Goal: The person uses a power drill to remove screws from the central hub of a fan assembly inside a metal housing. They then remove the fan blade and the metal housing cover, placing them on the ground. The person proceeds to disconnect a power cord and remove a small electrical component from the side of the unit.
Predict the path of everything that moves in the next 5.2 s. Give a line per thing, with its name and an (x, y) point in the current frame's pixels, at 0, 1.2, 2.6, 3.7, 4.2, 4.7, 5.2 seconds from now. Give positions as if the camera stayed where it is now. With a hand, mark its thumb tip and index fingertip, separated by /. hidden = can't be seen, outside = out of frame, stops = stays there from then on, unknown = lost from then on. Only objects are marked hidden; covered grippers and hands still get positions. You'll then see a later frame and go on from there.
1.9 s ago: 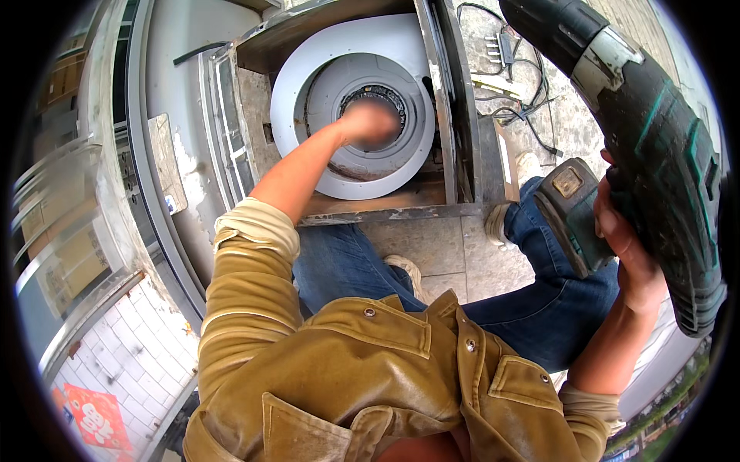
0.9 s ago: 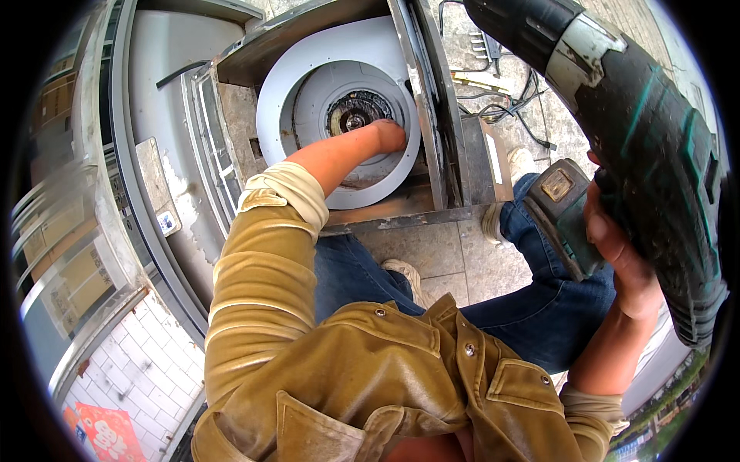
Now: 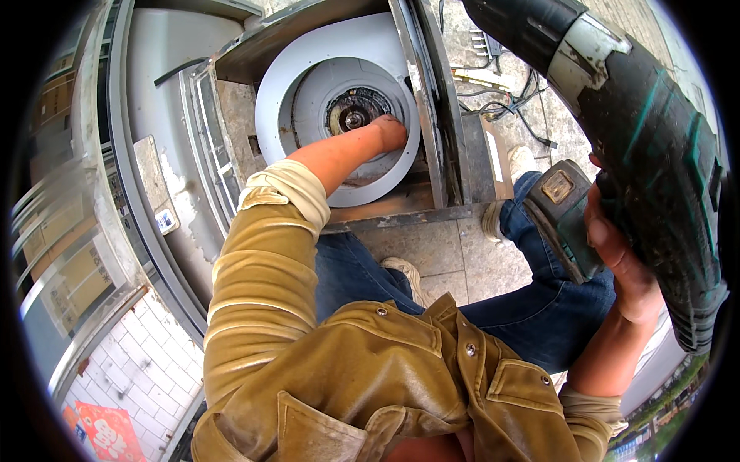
black and teal cordless drill: (645, 144) (641, 141) (639, 139) (634, 137) (630, 135) (615, 132) (376, 167)
left hand: (395, 140)/(394, 141) (392, 140)/(389, 141) (390, 138)/(391, 140) (385, 137)/(383, 136) (385, 141)/(383, 140) (392, 126)/(392, 122) (284, 170)/(282, 168)
right hand: (576, 229)/(611, 165) (574, 220)/(607, 150) (568, 223)/(599, 152) (567, 222)/(598, 153) (562, 224)/(593, 157) (558, 213)/(576, 147) (417, 182)/(349, 135)

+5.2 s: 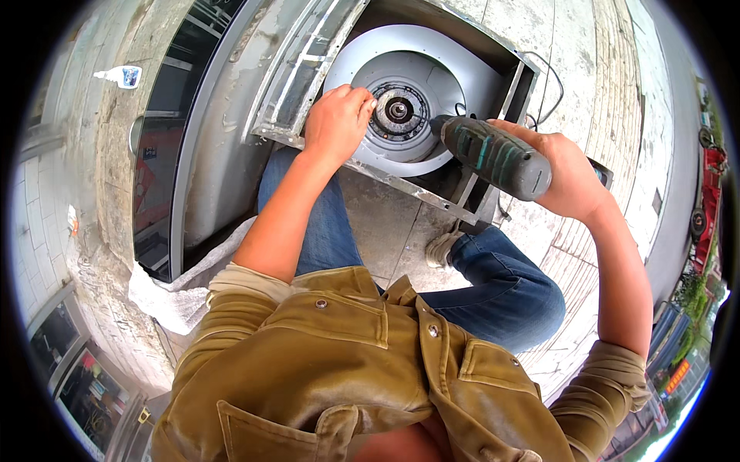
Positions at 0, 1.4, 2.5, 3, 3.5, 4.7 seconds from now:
black and teal cordless drill: (497, 156) (449, 142) (450, 141) (449, 141) (448, 141) (445, 133)
right hand: (517, 178)/(495, 129) (472, 131)/(434, 125) (472, 134)/(436, 122) (473, 133)/(437, 122) (472, 131)/(434, 121) (464, 124)/(461, 117)

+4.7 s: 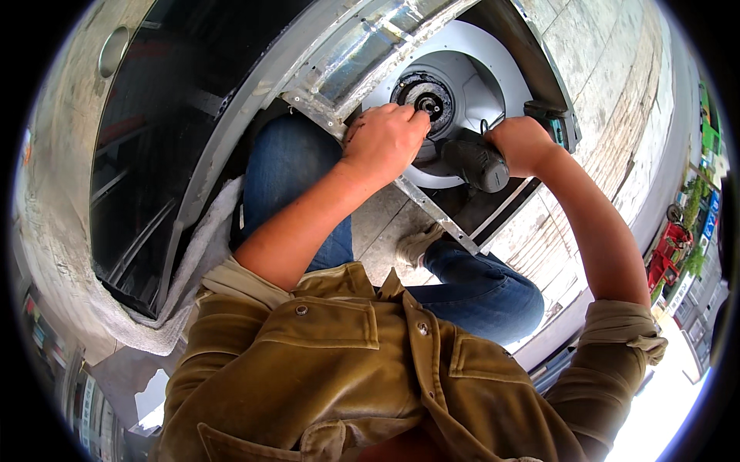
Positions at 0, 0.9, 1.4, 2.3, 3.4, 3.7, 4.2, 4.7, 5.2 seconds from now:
black and teal cordless drill: (479, 162) (504, 190) (552, 267) (533, 269) (475, 145) (466, 123) (461, 116) (455, 118) (447, 120)
left hand: (424, 131)/(417, 127) (412, 119)/(413, 107) (441, 90)/(452, 97) (453, 98)/(457, 109) (396, 74)/(397, 66) (400, 76)/(400, 69) stops
right hand: (502, 162)/(500, 153) (532, 198)/(524, 176) (518, 291)/(528, 258) (502, 290)/(510, 270) (500, 170)/(491, 148) (490, 152)/(487, 134) (485, 144)/(483, 129) (480, 144)/(479, 128) (479, 140)/(470, 128)

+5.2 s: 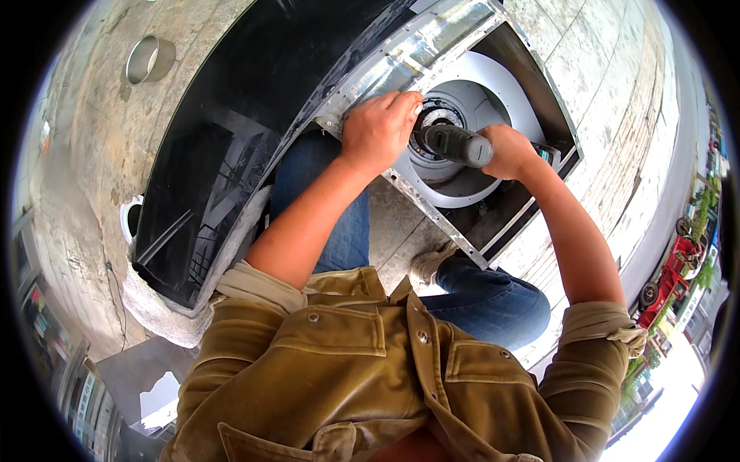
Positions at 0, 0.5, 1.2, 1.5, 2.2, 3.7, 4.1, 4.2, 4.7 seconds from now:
black and teal cordless drill: (459, 143) (460, 142) (524, 185) (560, 272) (545, 280) (531, 283) (531, 282) (529, 284) (559, 253)
small metal screw: hidden hidden hidden (429, 124) (459, 130) (487, 113) (490, 108) (487, 111) (535, 145)
left hand: (416, 108)/(420, 100) (415, 109)/(418, 101) (395, 93)/(402, 91) (424, 122)/(438, 109) (455, 118)/(467, 127) (481, 101)/(506, 114) (479, 102)/(493, 106) (478, 102)/(493, 106) (427, 108)/(429, 81)
right hand: (488, 161)/(480, 150) (487, 159)/(480, 146) (536, 211)/(535, 188) (527, 294)/(538, 269) (512, 305)/(521, 278) (496, 303)/(502, 275) (499, 304)/(503, 276) (496, 304)/(501, 276) (530, 263)/(533, 249)

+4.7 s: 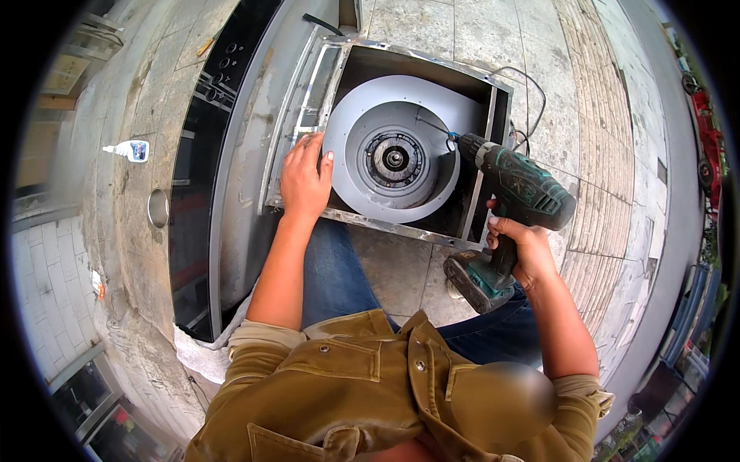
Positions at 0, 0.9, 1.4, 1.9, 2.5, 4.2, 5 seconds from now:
black and teal cordless drill: (519, 191) (467, 136) (463, 138) (462, 137) (453, 133) (451, 129) (438, 189)
small metal screw: (417, 119) (419, 134) (412, 140) (412, 140) hidden hidden hidden
right hand: (492, 219)/(492, 205) (448, 151)/(451, 155) (443, 151)/(442, 153) (442, 151)/(441, 154) (434, 154)/(435, 157) (439, 154)/(439, 155) (464, 203)/(454, 187)

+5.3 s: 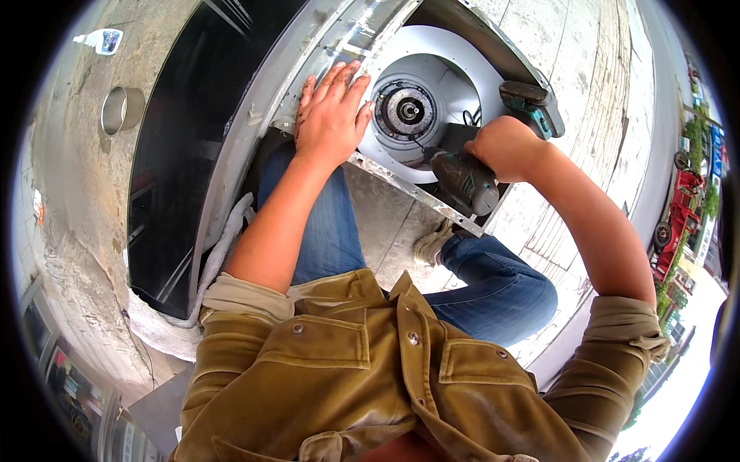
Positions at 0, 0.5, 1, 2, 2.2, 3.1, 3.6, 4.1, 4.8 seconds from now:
black and teal cordless drill: (466, 179) (463, 164) (463, 162) (464, 162) (463, 163) (459, 155) (463, 162) (463, 158) (449, 143)
right hand: (496, 164)/(484, 158) (491, 150)/(479, 146) (489, 149)/(479, 145) (489, 152)/(484, 145) (488, 154)/(484, 147) (480, 152)/(470, 143) (488, 155)/(478, 146) (484, 146)/(480, 141) (474, 132)/(469, 127)

